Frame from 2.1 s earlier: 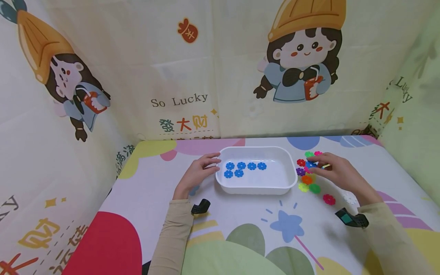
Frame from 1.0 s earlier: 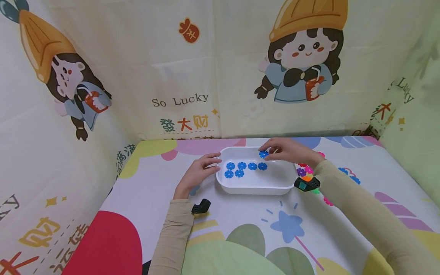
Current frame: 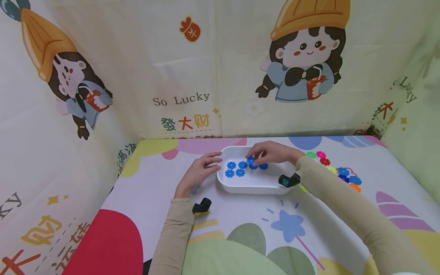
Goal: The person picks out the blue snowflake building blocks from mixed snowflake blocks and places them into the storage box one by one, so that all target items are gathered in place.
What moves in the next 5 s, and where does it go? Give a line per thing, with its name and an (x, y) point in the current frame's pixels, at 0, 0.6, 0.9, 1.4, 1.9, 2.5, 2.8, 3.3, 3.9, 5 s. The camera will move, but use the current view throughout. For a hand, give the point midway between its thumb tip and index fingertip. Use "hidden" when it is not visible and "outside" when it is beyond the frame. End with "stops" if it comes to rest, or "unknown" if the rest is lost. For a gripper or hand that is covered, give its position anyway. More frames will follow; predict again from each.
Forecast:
blue snowflake block: (252, 161) (252, 167) (252, 169) (252, 172) stops
right hand: (250, 163) (249, 170) (249, 172) (249, 174) (249, 175) (250, 175) (250, 175) (249, 173) (256, 161) (301, 158)

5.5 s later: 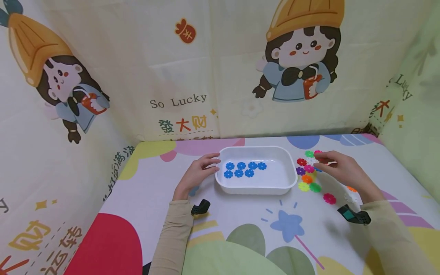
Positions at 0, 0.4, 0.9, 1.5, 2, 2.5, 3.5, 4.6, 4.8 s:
right hand: (316, 162) (321, 166) (320, 169) (321, 172) (321, 173) (318, 175) (319, 178) stops

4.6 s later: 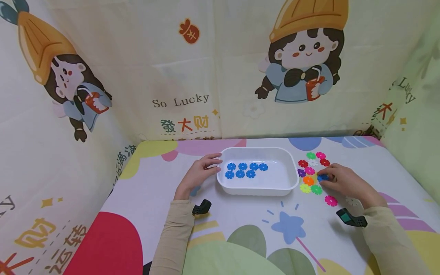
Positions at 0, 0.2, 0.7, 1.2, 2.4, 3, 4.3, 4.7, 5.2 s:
blue snowflake block: (322, 178) (322, 178) (319, 170) (311, 162) (258, 153) (251, 160) (255, 166) (257, 168) (260, 171)
right hand: (321, 183) (321, 182) (319, 174) (310, 166) (258, 157) (250, 163) (256, 169) (256, 170) (258, 173)

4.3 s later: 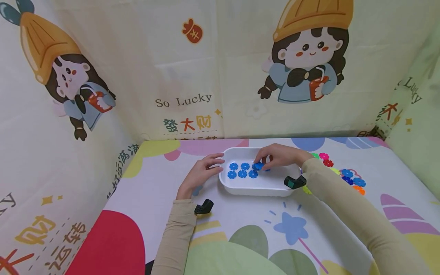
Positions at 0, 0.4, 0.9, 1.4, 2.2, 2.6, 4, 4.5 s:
blue snowflake block: (258, 166) (260, 168) (262, 171) (263, 173) stops
right hand: (258, 169) (259, 170) (261, 173) (262, 175) (262, 176) (262, 176) (266, 166) (284, 156)

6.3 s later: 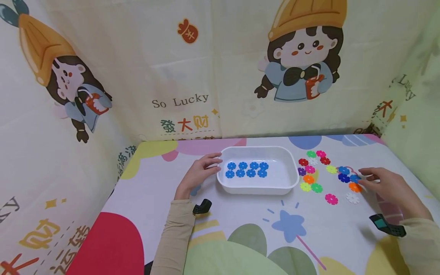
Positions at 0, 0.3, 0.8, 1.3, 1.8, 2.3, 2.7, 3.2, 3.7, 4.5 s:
blue snowflake block: (355, 179) (355, 178) (361, 177) (362, 177) (366, 178) (368, 180) (364, 176) (353, 170) (336, 166) (295, 152)
right hand: (362, 180) (359, 182) (365, 181) (366, 181) (368, 182) (369, 185) (366, 179) (352, 174) (336, 170) (295, 154)

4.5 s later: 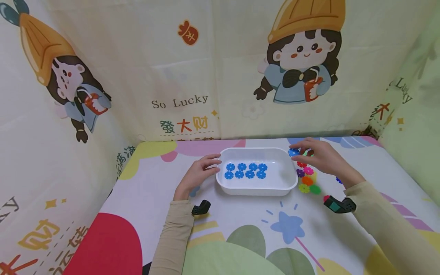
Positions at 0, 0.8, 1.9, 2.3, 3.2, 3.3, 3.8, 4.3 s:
blue snowflake block: (294, 153) (261, 148) (250, 158) (250, 161) (249, 164) (249, 164) (251, 164) (245, 168)
right hand: (294, 155) (260, 151) (248, 161) (247, 163) (246, 166) (247, 167) (248, 167) (242, 170)

